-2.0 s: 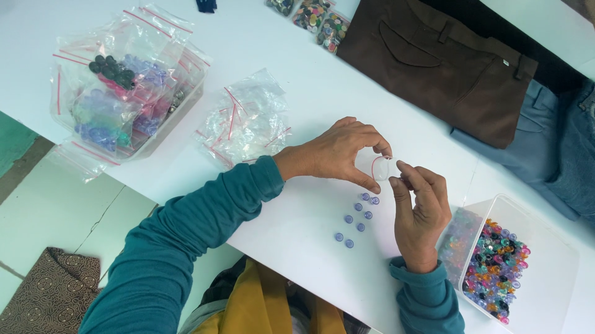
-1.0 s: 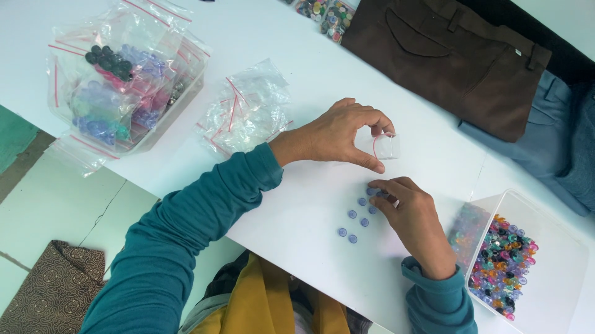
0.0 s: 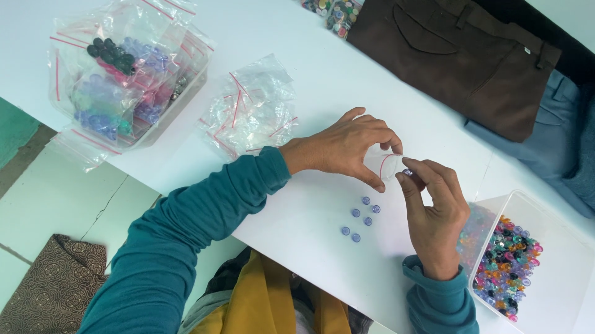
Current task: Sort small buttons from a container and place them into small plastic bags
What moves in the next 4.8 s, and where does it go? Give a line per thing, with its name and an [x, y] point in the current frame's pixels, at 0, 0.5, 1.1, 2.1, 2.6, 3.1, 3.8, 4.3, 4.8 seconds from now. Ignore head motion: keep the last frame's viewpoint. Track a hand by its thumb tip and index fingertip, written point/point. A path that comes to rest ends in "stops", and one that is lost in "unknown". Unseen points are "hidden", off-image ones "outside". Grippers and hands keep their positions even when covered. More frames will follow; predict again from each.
small clear zip bag with red seal: [385, 165] [387, 153] [388, 157] [387, 154] [388, 158] [384, 178] [384, 175] [381, 147] [384, 181]
pair of purple buttons: [371, 204] [371, 204] [383, 192] hidden hidden hidden hidden hidden hidden
pair of purple buttons: [362, 217] [362, 217] [362, 217] [362, 217] [360, 217] [400, 190] hidden hidden hidden
pair of purple buttons: [351, 234] [351, 234] [351, 234] [351, 234] [351, 234] [351, 234] [351, 234] [338, 241] [413, 201]
left hand: [385, 194]/[398, 153] [386, 182]/[395, 142] [386, 186]/[395, 146] [385, 180]/[393, 146] [385, 184]/[394, 150] [382, 206]/[395, 172] [383, 201]/[394, 168] [384, 167]/[399, 137] [382, 207]/[400, 173]
right hand: [402, 173]/[407, 160] [399, 180]/[408, 165] [383, 200]/[383, 186] [412, 184]/[414, 177] [359, 223]/[355, 215] [401, 196]/[403, 188] [404, 189]/[411, 180] [335, 242]/[331, 241] [406, 205]/[412, 197]

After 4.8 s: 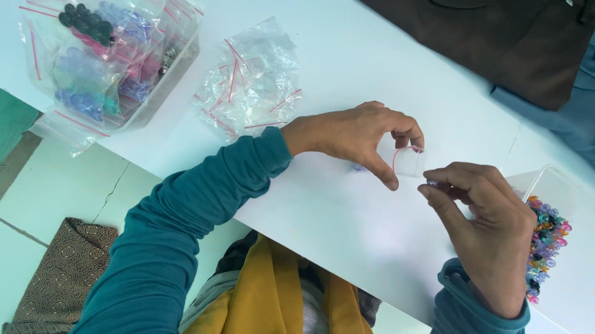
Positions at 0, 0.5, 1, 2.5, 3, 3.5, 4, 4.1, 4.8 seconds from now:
small clear zip bag with red seal: [400, 161] [398, 165] [393, 149] [428, 144] [424, 133] [435, 134] [434, 141] [432, 135] [430, 133]
left hand: [397, 190]/[417, 152] [396, 196]/[419, 159] [403, 147]/[404, 153] [408, 141]/[404, 140] [405, 141]/[394, 144] [409, 133]/[393, 139] [409, 142]/[399, 142] [408, 140]/[397, 142] [411, 144]/[403, 148]
right hand: [424, 187]/[432, 179] [419, 176]/[431, 166] [450, 149]/[465, 130] [399, 143]/[402, 144] [419, 141]/[415, 146] [416, 144]/[413, 148] [414, 143]/[416, 152] [416, 143]/[417, 150] [418, 143]/[419, 140]

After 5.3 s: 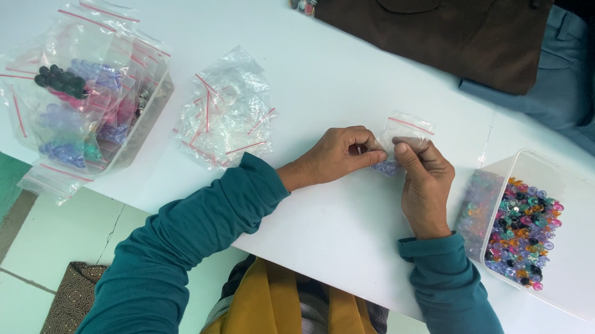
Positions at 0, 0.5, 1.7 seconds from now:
small clear zip bag with red seal: [402, 139] [389, 143] [392, 144]
left hand: [384, 156]/[376, 157] [382, 143]/[380, 142] [386, 146]/[386, 136]
right hand: [398, 142]/[398, 141] [395, 146]/[398, 147] [401, 145]/[402, 154]

